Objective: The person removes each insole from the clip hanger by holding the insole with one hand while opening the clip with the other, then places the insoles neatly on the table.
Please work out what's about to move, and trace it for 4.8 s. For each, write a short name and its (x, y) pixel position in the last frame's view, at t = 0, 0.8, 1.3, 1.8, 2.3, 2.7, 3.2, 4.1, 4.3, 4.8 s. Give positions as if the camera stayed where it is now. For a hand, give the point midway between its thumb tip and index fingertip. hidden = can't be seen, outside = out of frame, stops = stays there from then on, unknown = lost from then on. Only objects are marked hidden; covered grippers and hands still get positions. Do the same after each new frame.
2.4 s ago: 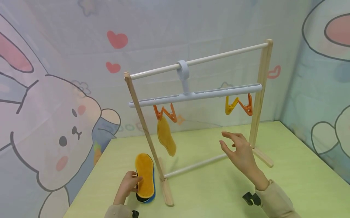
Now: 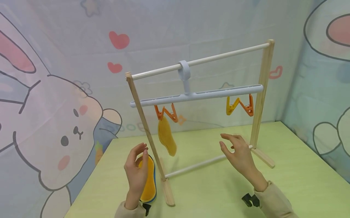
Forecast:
yellow insole: (167, 136) (167, 136) (167, 136) (172, 134) (175, 134) (179, 134) (184, 137) (187, 143) stops
left hand: (147, 145) (165, 140) (168, 135) (164, 126) (165, 124) (169, 124) (174, 124) (176, 128) stops
right hand: (217, 138) (212, 138) (209, 138) (205, 136) (195, 129) (189, 122) (183, 116) (170, 112) stops

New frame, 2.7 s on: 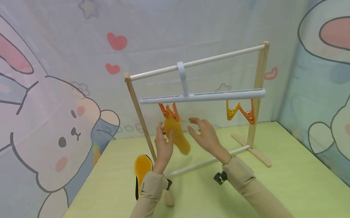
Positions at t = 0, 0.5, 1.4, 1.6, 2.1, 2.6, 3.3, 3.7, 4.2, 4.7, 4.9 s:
yellow insole: (177, 134) (181, 138) (185, 143) (184, 143) (185, 145) (185, 147) (186, 152) (185, 152) (184, 152) (183, 154) (183, 155)
left hand: (167, 125) (172, 124) (173, 128) (174, 129) (174, 129) (173, 131) (175, 136) (174, 136) (173, 137) stops
right hand: (187, 123) (180, 116) (168, 113) (167, 113) (166, 113) (167, 114) (167, 114) (166, 114) (167, 115) (169, 118) (174, 119)

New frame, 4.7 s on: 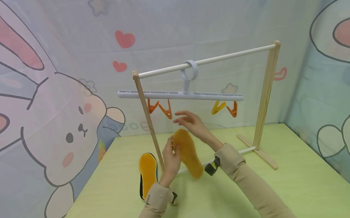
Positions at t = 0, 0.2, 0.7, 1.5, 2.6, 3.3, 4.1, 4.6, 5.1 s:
yellow insole: (188, 153) (188, 154) (189, 155) (184, 159) (157, 157) (141, 163) (146, 167) (147, 170) (147, 171)
left hand: (177, 137) (177, 138) (179, 139) (177, 145) (145, 140) (127, 138) (138, 141) (140, 143) (139, 146)
right hand: (175, 117) (180, 118) (191, 124) (200, 133) (202, 138) (202, 140) (206, 143) (207, 144) (208, 146)

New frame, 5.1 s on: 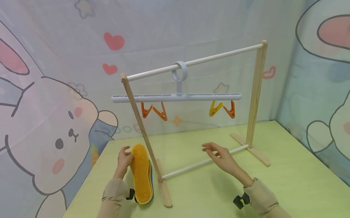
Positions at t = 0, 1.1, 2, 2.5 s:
left hand: (133, 149) (137, 155) (137, 150) (135, 145)

